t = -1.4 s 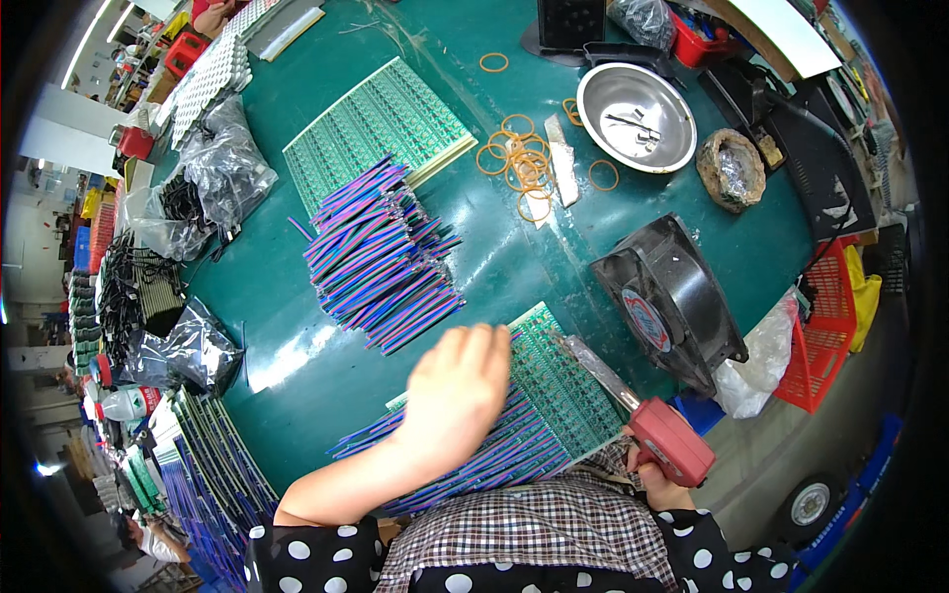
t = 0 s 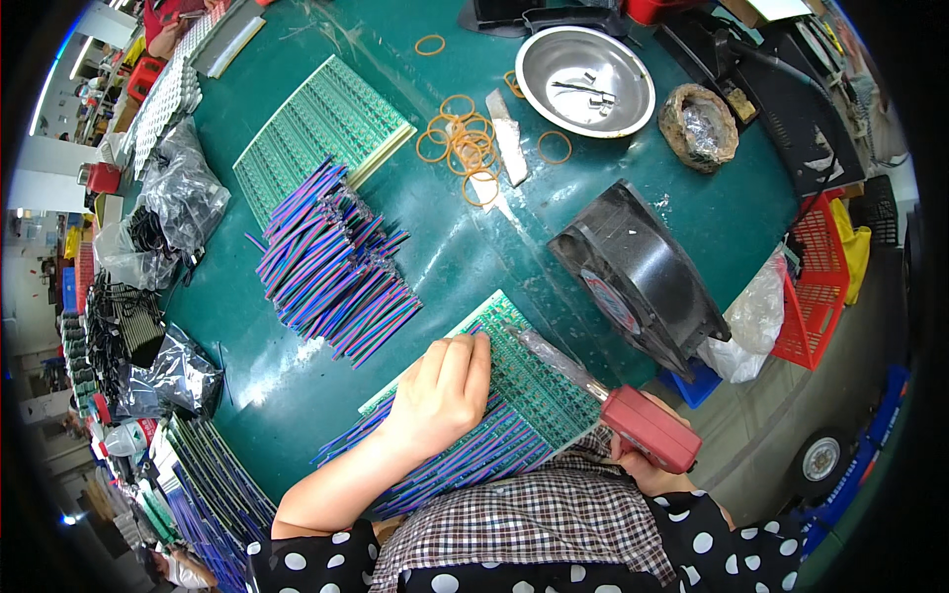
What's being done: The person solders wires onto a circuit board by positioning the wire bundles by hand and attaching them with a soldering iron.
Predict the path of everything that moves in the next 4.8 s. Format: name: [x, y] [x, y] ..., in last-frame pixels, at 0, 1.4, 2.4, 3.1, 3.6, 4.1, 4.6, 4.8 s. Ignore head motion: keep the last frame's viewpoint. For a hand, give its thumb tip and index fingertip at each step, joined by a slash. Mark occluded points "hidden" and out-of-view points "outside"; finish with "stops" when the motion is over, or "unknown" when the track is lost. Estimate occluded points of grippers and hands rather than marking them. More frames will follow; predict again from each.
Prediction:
blue and purple wire strip: [477, 332] [481, 327] [477, 327] [472, 327] [436, 353] [436, 353] hidden hidden
blue and purple wire strip: hidden hidden hidden hidden [412, 306] [400, 307] [465, 327] [487, 341]
left hand: [471, 368]/[482, 332] [474, 366]/[482, 331] [475, 359]/[479, 334] [473, 364]/[482, 332] [404, 320]/[397, 310] [395, 319]/[392, 306] [454, 346]/[458, 326] [478, 362]/[483, 344]
right hand: [604, 464]/[626, 391] [590, 461]/[615, 391] [589, 457]/[610, 408] [594, 470]/[616, 407] [603, 447]/[625, 399] [601, 455]/[624, 401] [604, 458]/[629, 394] [608, 462]/[630, 395]

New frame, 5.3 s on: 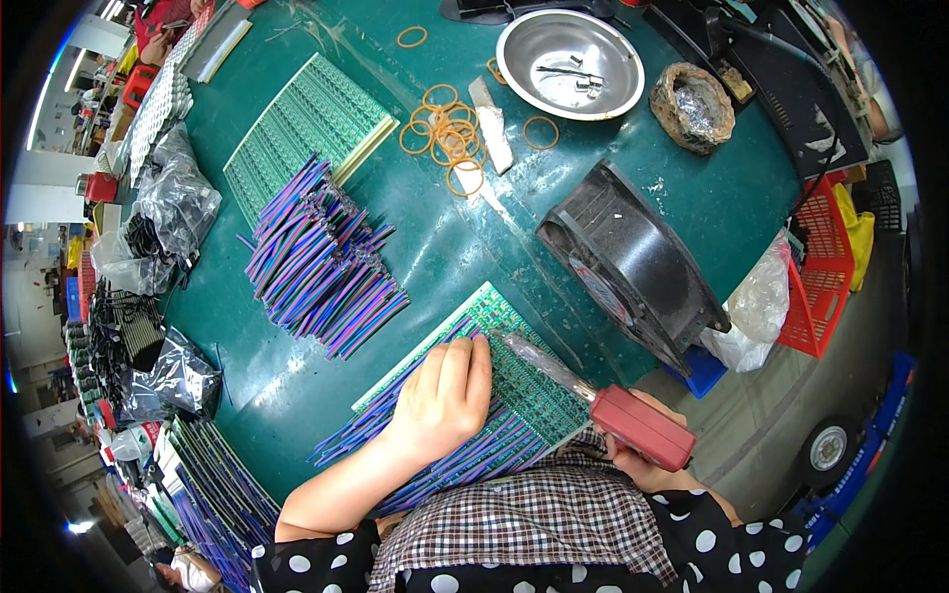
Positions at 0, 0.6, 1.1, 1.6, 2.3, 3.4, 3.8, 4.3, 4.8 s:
blue and purple wire strip: [477, 335] [476, 335] [475, 333] [461, 343] [440, 357] hidden hidden hidden hidden
blue and purple wire strip: hidden hidden hidden hidden [398, 296] [485, 341] stops
left hand: [471, 364]/[475, 337] [473, 362]/[476, 340] [475, 360]/[475, 339] [467, 364]/[473, 336] [391, 310]/[387, 304] [474, 374]/[483, 347] [477, 375]/[486, 346] [481, 371]/[482, 350] [481, 369]/[481, 347]
right hand: [592, 467]/[615, 394] [588, 464]/[617, 404] [588, 469]/[616, 406] [606, 457]/[631, 392] [601, 456]/[621, 401] [604, 470]/[628, 399] [602, 461]/[620, 412] stops

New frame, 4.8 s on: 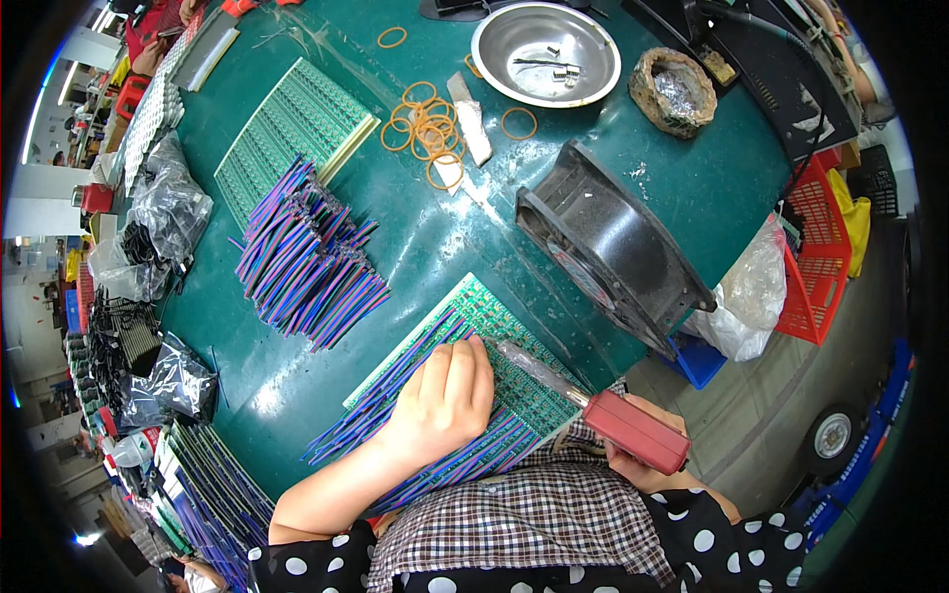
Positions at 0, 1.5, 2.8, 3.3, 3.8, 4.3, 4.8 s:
red soldering gun: [626, 428] [633, 423] [642, 415] [644, 426] [635, 429] [625, 432] [636, 431]
blue and purple wire strip: [472, 337] [472, 336] [430, 364] hidden hidden hidden hidden
blue and purple wire strip: hidden hidden [383, 304] [485, 344] stops
left hand: [469, 362]/[468, 340] [468, 365]/[472, 341] [384, 317]/[388, 306] [477, 378]/[485, 349] stops
right hand: [588, 470]/[613, 403] [590, 465]/[618, 395] [600, 453]/[621, 402] [609, 471]/[629, 401] [595, 473]/[618, 409] [591, 471]/[616, 407] [597, 475]/[620, 407]

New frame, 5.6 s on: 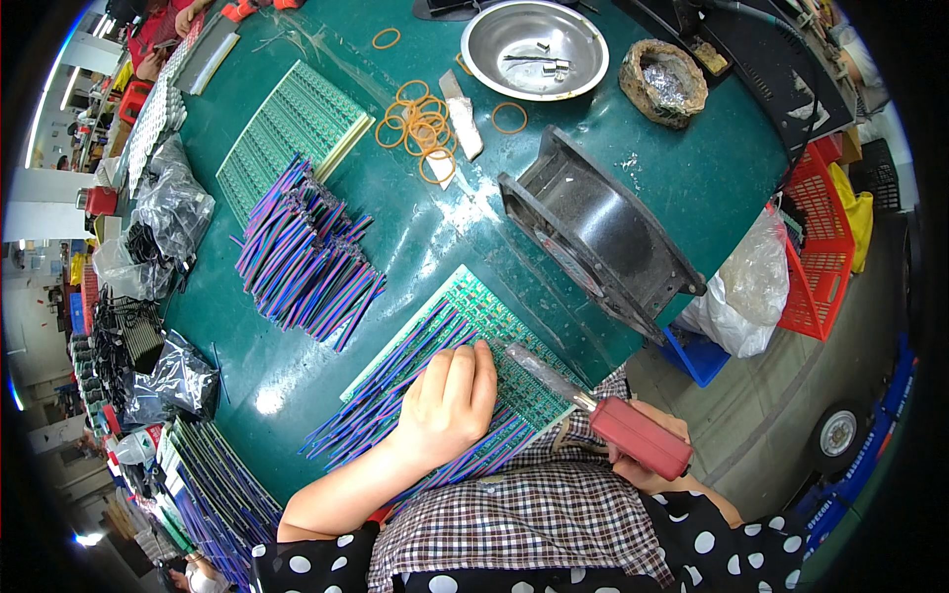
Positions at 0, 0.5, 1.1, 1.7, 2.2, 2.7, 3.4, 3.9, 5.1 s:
red soldering gun: [630, 431] [637, 429] [646, 415] [649, 420] [650, 428] [634, 430] [631, 431] [629, 436] [650, 424]
blue and purple wire strip: [476, 341] [475, 339] [433, 366] [433, 366] hidden hidden hidden hidden hidden
blue and purple wire strip: hidden hidden [378, 288] [387, 288] [486, 348] [484, 346] [484, 345] [483, 346] [446, 380]
left hand: [471, 375]/[479, 342] [475, 370]/[478, 341] [373, 301]/[368, 286] [386, 295]/[387, 287] [478, 381]/[488, 351] [479, 374]/[480, 349] [479, 375]/[484, 349] [480, 373]/[483, 350] [387, 316]/[381, 302]
right hand: [600, 467]/[615, 412] [602, 463]/[621, 401] [609, 445]/[619, 410] [609, 452]/[632, 396] [612, 471]/[633, 403] [596, 472]/[621, 406] [594, 472]/[620, 408] [595, 473]/[618, 413] [617, 464]/[632, 406]

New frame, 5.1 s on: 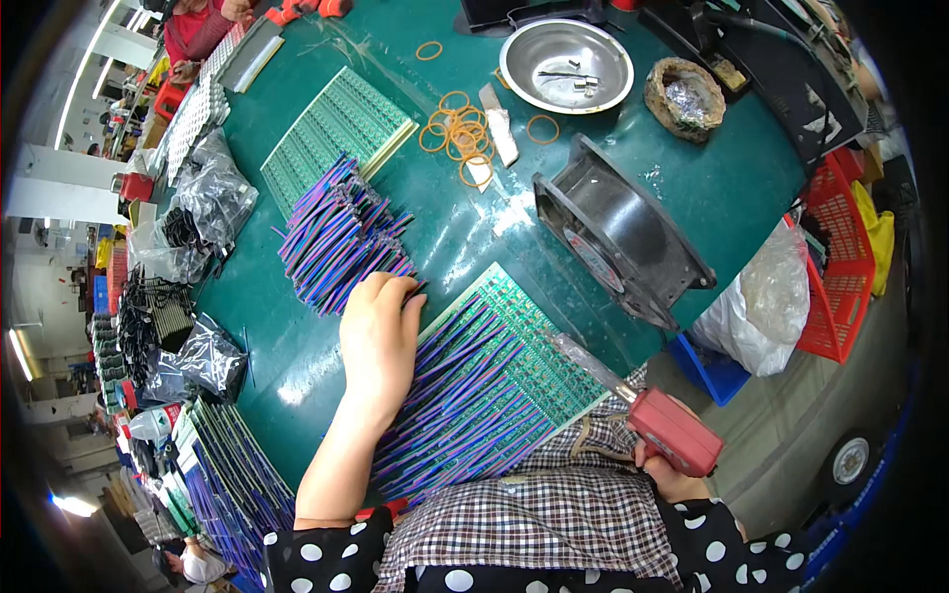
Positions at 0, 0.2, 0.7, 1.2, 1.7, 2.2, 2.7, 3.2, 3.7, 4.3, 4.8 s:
red soldering gun: [666, 425] [665, 423] [667, 426] [660, 434] [648, 437] [652, 439] [656, 435] [674, 431] [675, 426] [674, 434] [663, 439]
blue and purple wire strip: [418, 286] [412, 275] [454, 300] [519, 345] [517, 345] [515, 345] [516, 345] [500, 361] [483, 377] hidden hidden
blue and purple wire strip: hidden hidden hidden hidden hidden hidden hidden hidden [415, 273] [535, 361] [526, 351]
left hand: [422, 304]/[417, 290] [404, 283]/[404, 277] [447, 318]/[449, 298] [510, 371]/[519, 346] [509, 375]/[521, 345] [511, 369]/[516, 348] [512, 366]/[518, 350] [514, 371]/[526, 348] [411, 302]/[411, 288] [523, 385]/[536, 364] [516, 379]/[525, 353]
right hand: [631, 463]/[649, 408] [622, 456]/[646, 406] [627, 464]/[653, 402] [629, 476]/[648, 408] [609, 474]/[639, 411] [614, 478]/[641, 417] [616, 473]/[644, 413] [629, 460]/[648, 418] [635, 455]/[651, 413] [634, 460]/[648, 424] [634, 476]/[645, 418]

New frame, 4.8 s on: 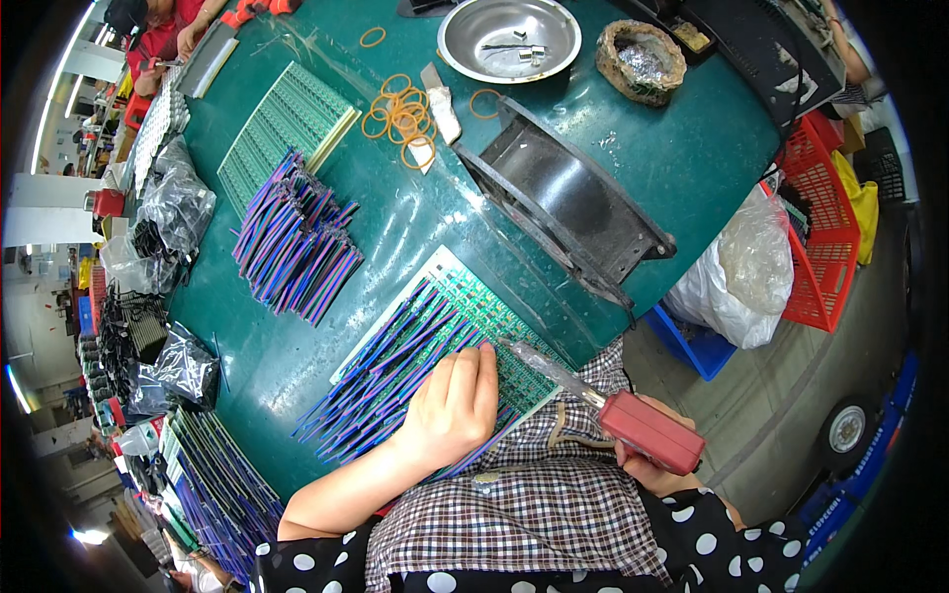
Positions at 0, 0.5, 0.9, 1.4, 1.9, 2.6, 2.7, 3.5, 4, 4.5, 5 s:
red soldering gun: [642, 427] [634, 428] [647, 428] [634, 430] [641, 432] [634, 432] [637, 433] [657, 419] [658, 412] [657, 413] [654, 420]
blue and purple wire strip: [486, 342] [488, 344] [487, 342] [488, 344] [489, 344] [488, 346] [487, 346] [465, 369] [451, 383] [451, 383] hidden
blue and purple wire strip: hidden hidden hidden hidden hidden hidden hidden hidden [358, 264] [356, 271] [494, 360]
left hand: [478, 373]/[484, 344] [479, 378]/[486, 345] [479, 380]/[485, 343] [482, 377]/[486, 348] [485, 374]/[488, 350] [482, 376]/[491, 347] [482, 375]/[491, 348] [489, 379]/[495, 348] [353, 279]/[347, 265] [361, 283]/[356, 278] [477, 385]/[492, 369]
right hand: [613, 468]/[622, 405] [607, 449]/[620, 413] [606, 479]/[636, 396] [603, 457]/[614, 419] [609, 466]/[624, 411] [595, 473]/[620, 412] [610, 457]/[616, 429] [619, 448]/[628, 409] stops

